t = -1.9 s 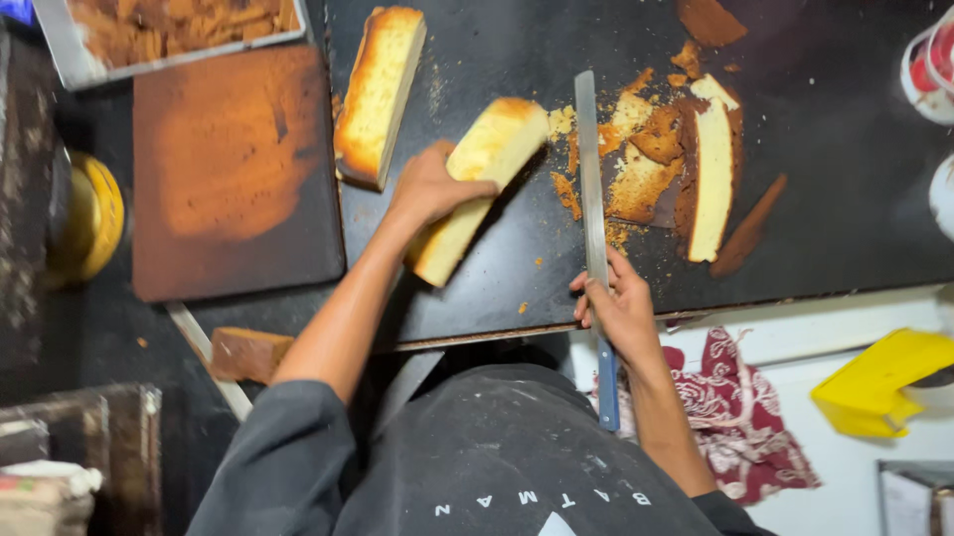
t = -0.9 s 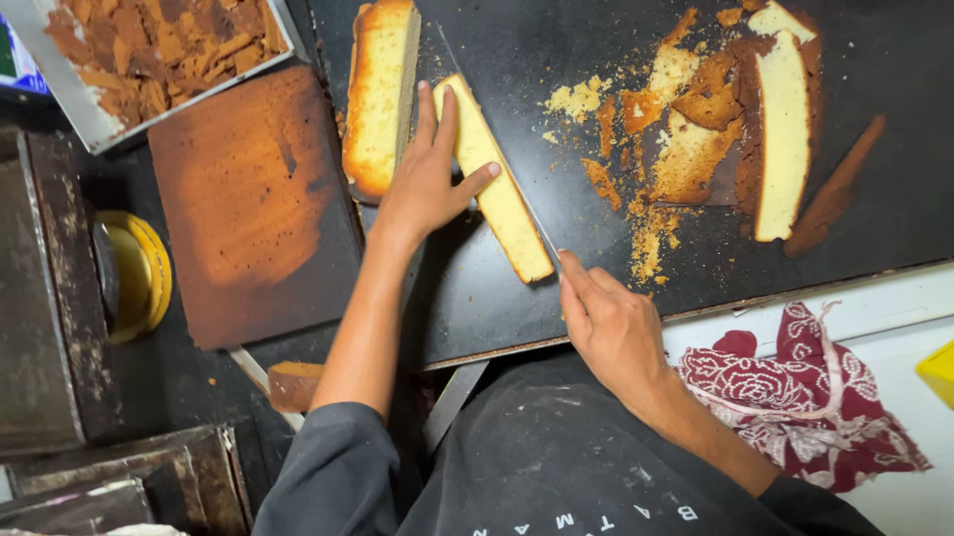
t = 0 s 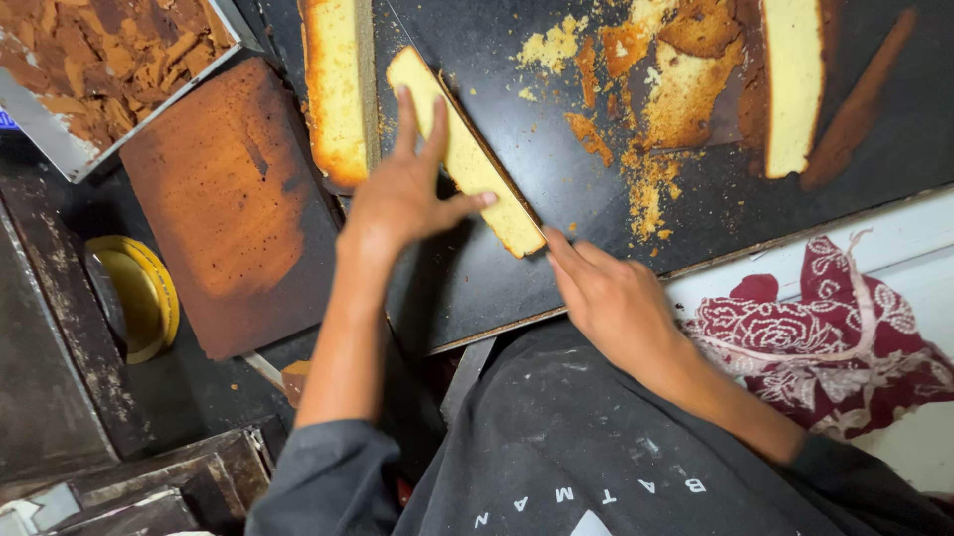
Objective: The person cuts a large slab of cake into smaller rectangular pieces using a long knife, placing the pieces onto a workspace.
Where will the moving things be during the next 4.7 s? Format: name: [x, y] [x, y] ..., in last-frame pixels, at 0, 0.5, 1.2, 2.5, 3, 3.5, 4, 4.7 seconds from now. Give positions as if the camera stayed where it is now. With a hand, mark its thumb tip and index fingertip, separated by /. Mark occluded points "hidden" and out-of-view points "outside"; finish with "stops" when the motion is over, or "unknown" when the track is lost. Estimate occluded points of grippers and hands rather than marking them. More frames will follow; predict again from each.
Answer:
long knife with blue handle: [504, 176] [510, 187] [509, 198] [505, 188] [509, 187] [501, 174] [525, 202] [529, 201]
long yellow cake slab: [465, 152] [457, 144] [462, 158] [472, 176] [478, 175] stops
thin brown crust slice: hidden [489, 150] [501, 169] [541, 164] stops
thin pale crust slice: hidden hidden hidden hidden hidden hidden [460, 83] [479, 92]
left hand: [495, 201]/[439, 93] [502, 221]/[444, 105] [501, 231]/[443, 116] [483, 190]/[423, 91] [488, 189]/[431, 93] stops
right hand: [559, 267]/[552, 232] [558, 280]/[553, 245] [558, 288]/[552, 252] [559, 277]/[552, 237] [568, 286]/[559, 239] [555, 267]/[546, 227] [575, 277]/[561, 239] [578, 274]/[566, 237]

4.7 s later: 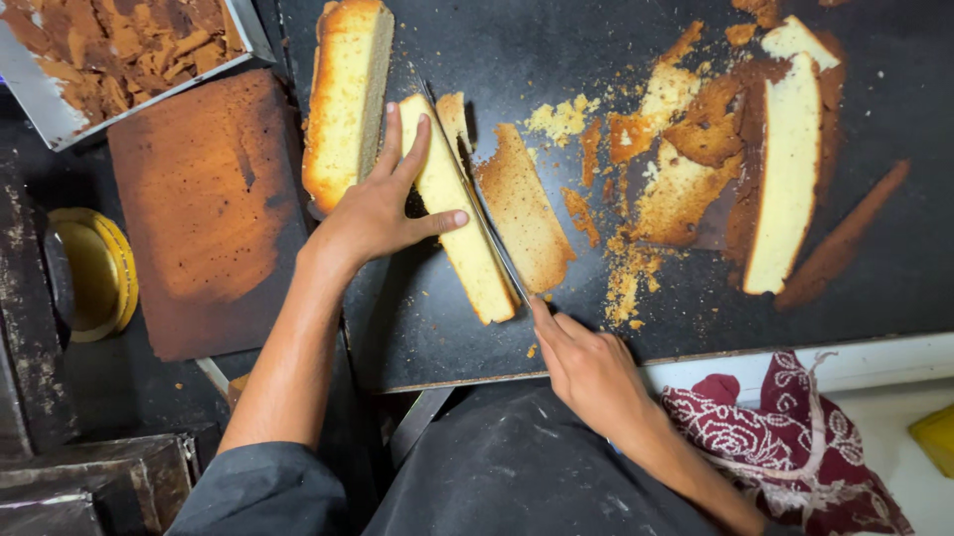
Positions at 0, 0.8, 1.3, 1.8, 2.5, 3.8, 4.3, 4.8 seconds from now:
long knife with blue handle: [499, 250] [578, 267] [529, 260] [528, 264] [554, 282] [591, 258] [556, 272] [567, 254]
long yellow cake slab: [456, 208] [445, 218] [422, 294] [426, 281] [419, 279] [435, 276] [433, 284] [426, 272]
thin brown crust slice: [525, 211] [590, 199] [578, 199] stops
thin pale crust slice: [459, 141] [558, 125] [549, 132] stops
small rectangular cake end slice: hidden hidden hidden [511, 225] [521, 211] [611, 169] stops
left hand: [462, 226]/[421, 117] [465, 255]/[411, 203] [491, 309]/[451, 249] [509, 240]/[480, 187] [503, 232]/[473, 182] [532, 253]/[495, 203] [486, 299]/[446, 233] [455, 315]/[411, 249]
right hand: [537, 333]/[531, 292] [599, 356]/[604, 327] [573, 343]/[576, 313] [560, 325]/[553, 293] [601, 365]/[592, 331] [612, 334]/[625, 329] [591, 342]/[590, 305] [596, 324]/[604, 291]

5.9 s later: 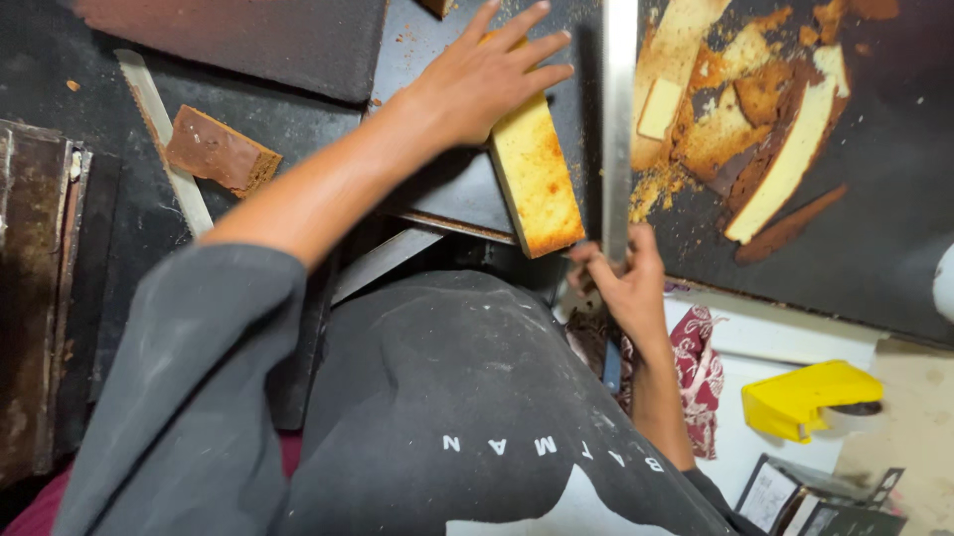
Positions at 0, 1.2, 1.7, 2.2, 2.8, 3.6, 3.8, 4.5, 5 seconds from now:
long knife with blue handle: [616, 186] [619, 188] [621, 209] [606, 235] [650, 215] [660, 212] [621, 218] [620, 194] [614, 195]
long yellow cake slab: [525, 149] [511, 153] [514, 154] [511, 157] [521, 122] [521, 120] [507, 137] stops
small rectangular cake end slice: hidden [613, 148] [621, 147] [620, 149] [650, 143] [664, 142] stops
left hand: [497, 96]/[570, 62] [608, 147]/[605, 110] [607, 143]/[602, 104] [611, 148]/[606, 101] [533, 171]/[512, 78] [494, 124]/[511, 75] [557, 198]/[591, 114] [571, 178]/[579, 111] [571, 173]/[573, 114]
right hand: [595, 249]/[610, 242] [615, 257]/[629, 224] [618, 269]/[630, 236] [613, 306]/[623, 276] [641, 274]/[659, 248] [622, 267]/[638, 261] [606, 270]/[617, 255] [615, 246]/[629, 215] [610, 250]/[621, 219]

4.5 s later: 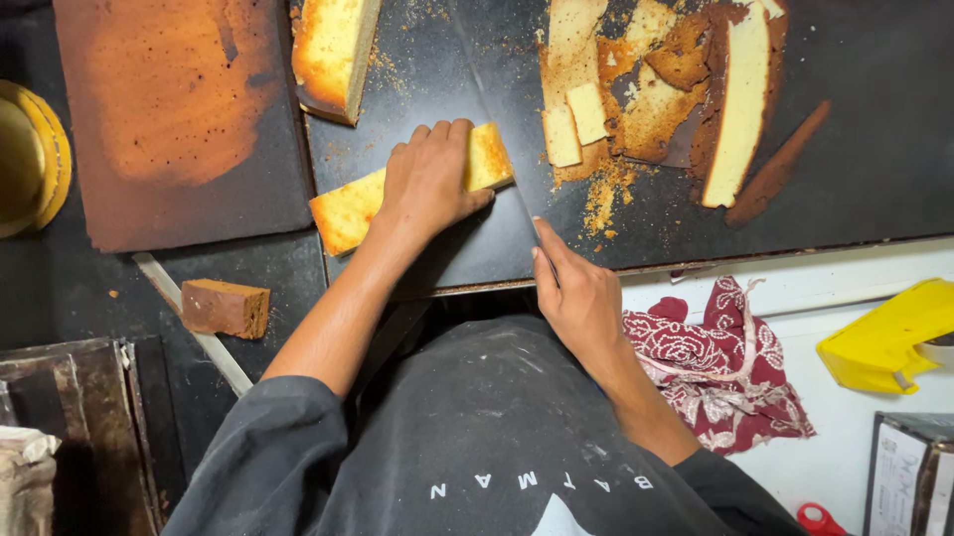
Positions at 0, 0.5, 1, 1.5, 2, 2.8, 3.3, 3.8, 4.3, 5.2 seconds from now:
left hand: [484, 199]/[462, 138] [483, 194]/[459, 142] [482, 195]/[459, 142] [489, 199]/[462, 143] [499, 183]/[473, 134] [505, 190]/[473, 110] [495, 187]/[466, 133] [489, 191]/[464, 132] [489, 198]/[459, 141] [493, 199]/[464, 148]
right hand: [536, 252]/[539, 218] [532, 259]/[533, 225] [524, 255]/[528, 222] [546, 247]/[552, 217] [538, 241]/[544, 212] [541, 246]/[547, 213] [546, 282]/[542, 235] [548, 281]/[542, 237] [533, 245]/[536, 209] [520, 233]/[524, 204]

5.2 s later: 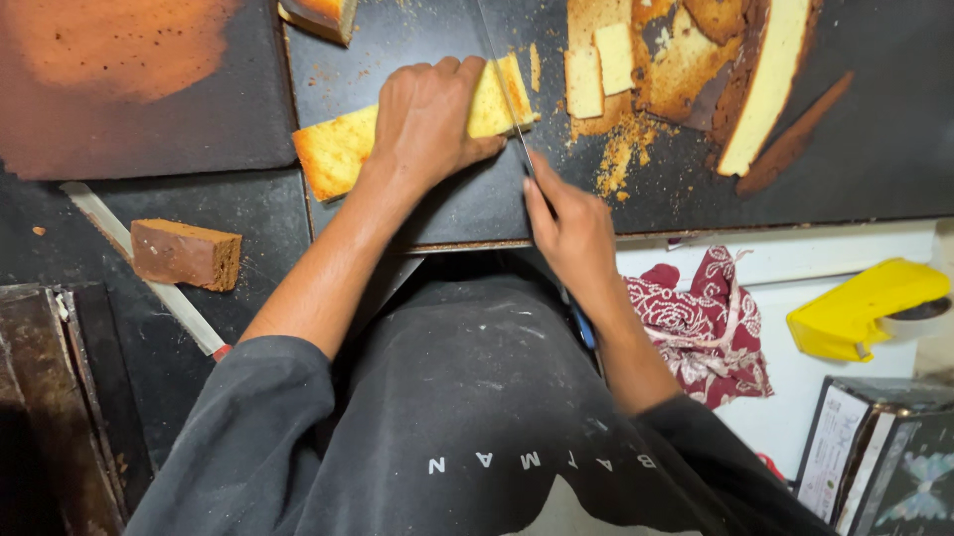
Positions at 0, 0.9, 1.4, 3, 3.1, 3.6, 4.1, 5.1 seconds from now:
long knife with blue handle: [522, 146] [623, 84] outside hidden hidden [639, 32] [698, 62] [609, 142]
long yellow cake slab: [413, 130] [410, 109] [385, 97] hidden [449, 54] [439, 114] [473, 105] [515, 107]
narrow yellow cake end piece: [517, 89] [517, 89] [517, 89] outside hidden hidden hidden hidden
left hand: [496, 143]/[470, 79] [475, 155]/[437, 27] [419, 179]/[328, 98] [465, 148]/[462, 116] [458, 163]/[405, 103] [454, 163]/[397, 107] [480, 136]/[436, 81] [529, 129]/[480, 87]
right hand: [527, 184]/[534, 151] [611, 159]/[628, 127] [539, 85]/[554, 35] outside outside [587, 157]/[614, 119] [674, 120]/[686, 106] [616, 223]/[631, 190]

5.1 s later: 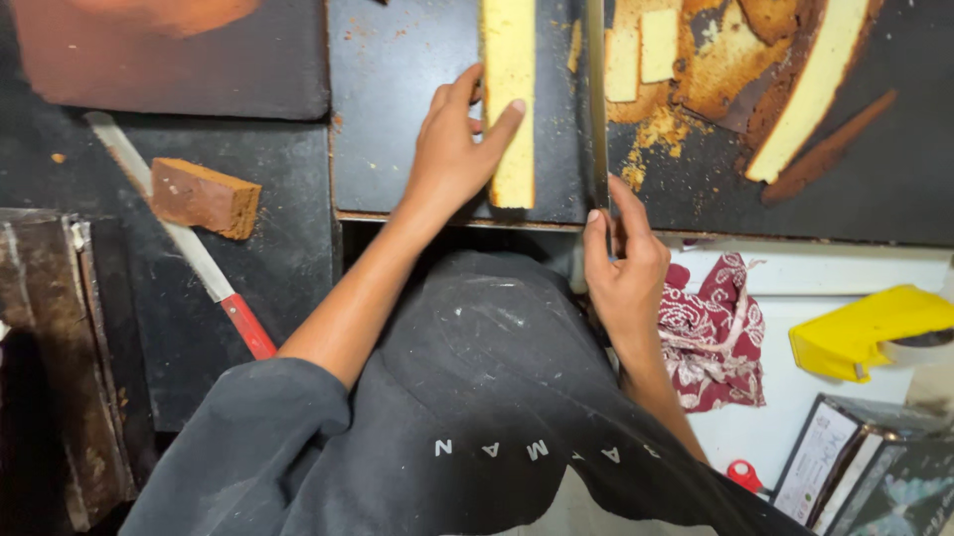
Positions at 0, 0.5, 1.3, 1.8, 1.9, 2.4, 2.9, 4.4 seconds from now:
long knife with blue handle: [599, 134] [567, 169] [515, 178] [544, 96] [575, 116] [534, 176] stops
long yellow cake slab: [510, 89] [504, 87] [506, 52] [490, 60] [493, 60] [500, 83] [511, 84] [527, 76]
left hand: [521, 113]/[478, 67] [507, 186]/[475, 123] [515, 205]/[475, 117] [511, 194]/[474, 119] [515, 189]/[469, 109] [525, 175]/[513, 103] [521, 178]/[510, 112] [530, 173]/[515, 101]
right hand: [599, 215]/[616, 184] [600, 271]/[603, 222] [560, 289]/[551, 242] [564, 193]/[561, 141] [577, 191]/[586, 142] [548, 265]/[558, 218] [551, 278]/[560, 229] [554, 271]/[558, 225]

